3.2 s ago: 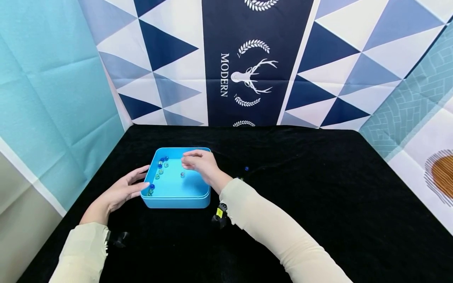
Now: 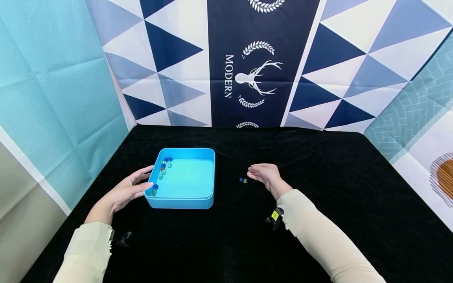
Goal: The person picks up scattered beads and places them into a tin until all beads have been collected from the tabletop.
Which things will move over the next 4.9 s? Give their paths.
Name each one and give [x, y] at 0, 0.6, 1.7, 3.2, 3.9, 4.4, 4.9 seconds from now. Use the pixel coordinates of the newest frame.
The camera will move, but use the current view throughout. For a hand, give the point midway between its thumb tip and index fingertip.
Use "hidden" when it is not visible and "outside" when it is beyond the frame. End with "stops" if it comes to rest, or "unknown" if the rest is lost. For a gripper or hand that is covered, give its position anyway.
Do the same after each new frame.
blue glass bead: [250, 169] [244, 160] [212, 148] [168, 168] stops
right hand: [258, 168] [252, 160] [219, 148] [204, 155] [229, 163] [248, 168] [255, 179]

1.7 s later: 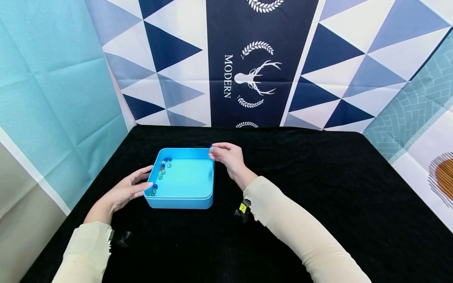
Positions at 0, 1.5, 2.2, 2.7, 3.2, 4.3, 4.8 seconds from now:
blue glass bead: [212, 148] [167, 168] stops
clear yellow-green glass bead: [245, 181] [245, 181] [245, 181] [245, 181] [245, 181] [244, 180] [236, 169]
right hand: [218, 148] [204, 155] [228, 163] [248, 168] [255, 179] [251, 178] [244, 170]

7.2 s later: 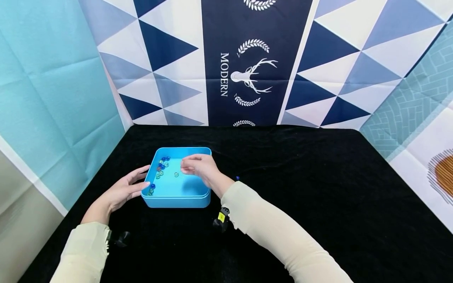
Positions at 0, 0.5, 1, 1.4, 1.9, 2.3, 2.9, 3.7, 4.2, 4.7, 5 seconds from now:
blue glass bead: [238, 178] [238, 178] [238, 178] [238, 178] [238, 178] [237, 178] [235, 175] [218, 164] [202, 160] [190, 160] [188, 161]
right hand: [189, 162] [200, 167] [221, 171] [237, 174] [247, 178] [245, 177] [244, 176] [226, 166] [209, 159] [196, 161] [195, 160]

